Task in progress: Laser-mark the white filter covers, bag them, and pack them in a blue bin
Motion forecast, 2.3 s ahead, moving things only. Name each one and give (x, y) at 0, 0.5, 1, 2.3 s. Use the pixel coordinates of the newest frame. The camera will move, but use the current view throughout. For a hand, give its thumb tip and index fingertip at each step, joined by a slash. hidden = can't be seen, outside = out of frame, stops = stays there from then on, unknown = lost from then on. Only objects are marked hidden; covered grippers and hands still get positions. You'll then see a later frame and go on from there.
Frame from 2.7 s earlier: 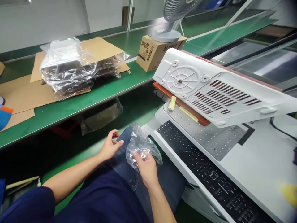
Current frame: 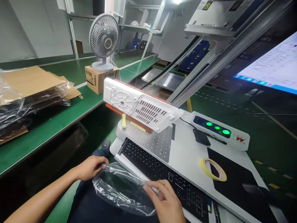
clear plastic bag: (123, 189) (145, 168) (145, 165) (141, 195)
white vented filter cover: (138, 107) (137, 106) (139, 108) (134, 140)
left hand: (104, 169)/(108, 168) (109, 95)/(101, 88) unknown
right hand: (145, 184)/(145, 184) (162, 128)/(170, 131) (160, 125)/(160, 131) (170, 172)/(167, 176)

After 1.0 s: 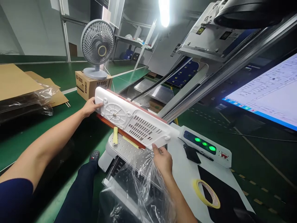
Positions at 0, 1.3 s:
clear plastic bag: (137, 192) outside
white vented filter cover: (132, 121) (126, 169)
right hand: (153, 143)/(153, 149) (168, 214)/(162, 212)

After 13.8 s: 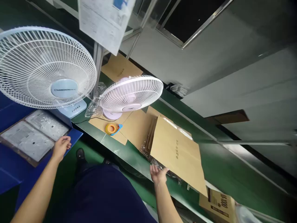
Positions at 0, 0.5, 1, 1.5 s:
brown cardboard sheet: (177, 152) (175, 161) (185, 154) (97, 171)
left hand: (72, 139)/(70, 138) (149, 149)/(143, 149) (143, 157)/(136, 147) outside
right hand: (166, 165)/(157, 162) (155, 174)/(154, 173) unknown

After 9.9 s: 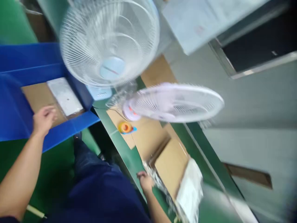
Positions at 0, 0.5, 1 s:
bagged white filter cover: (190, 191) (208, 202) (220, 210)
left hand: (58, 112)/(57, 109) (124, 184)/(119, 175) (122, 181)/(113, 172)
right hand: (143, 172)/(144, 179) (199, 218)/(198, 218) (200, 208)/(198, 204)

